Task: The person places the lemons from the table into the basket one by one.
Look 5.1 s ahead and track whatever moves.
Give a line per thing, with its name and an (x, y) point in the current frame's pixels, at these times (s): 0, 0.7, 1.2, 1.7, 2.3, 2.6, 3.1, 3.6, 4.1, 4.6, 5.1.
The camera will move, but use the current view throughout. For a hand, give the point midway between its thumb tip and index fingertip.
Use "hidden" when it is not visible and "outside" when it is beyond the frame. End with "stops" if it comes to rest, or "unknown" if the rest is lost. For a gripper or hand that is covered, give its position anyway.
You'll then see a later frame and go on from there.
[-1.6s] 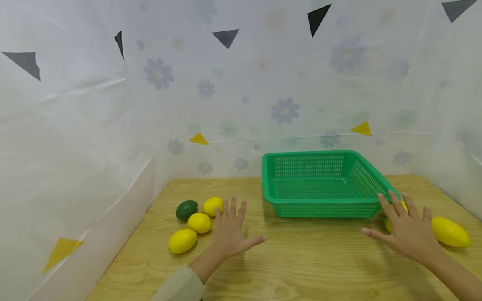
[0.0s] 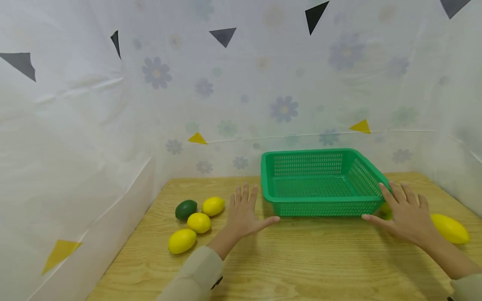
right hand: (375, 198) (374, 192) (370, 188) stops

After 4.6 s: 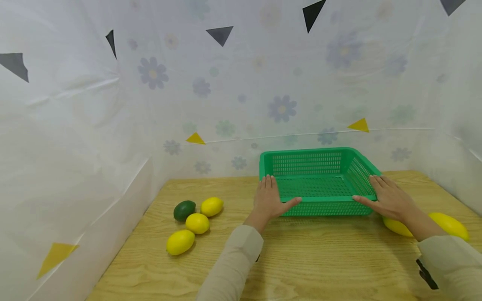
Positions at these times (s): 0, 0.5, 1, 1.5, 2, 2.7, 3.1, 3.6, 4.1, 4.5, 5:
green plastic basket: (319, 182) (318, 182) (316, 182) (313, 183) (309, 182) (304, 183) (301, 184) (298, 184) (296, 184) stops

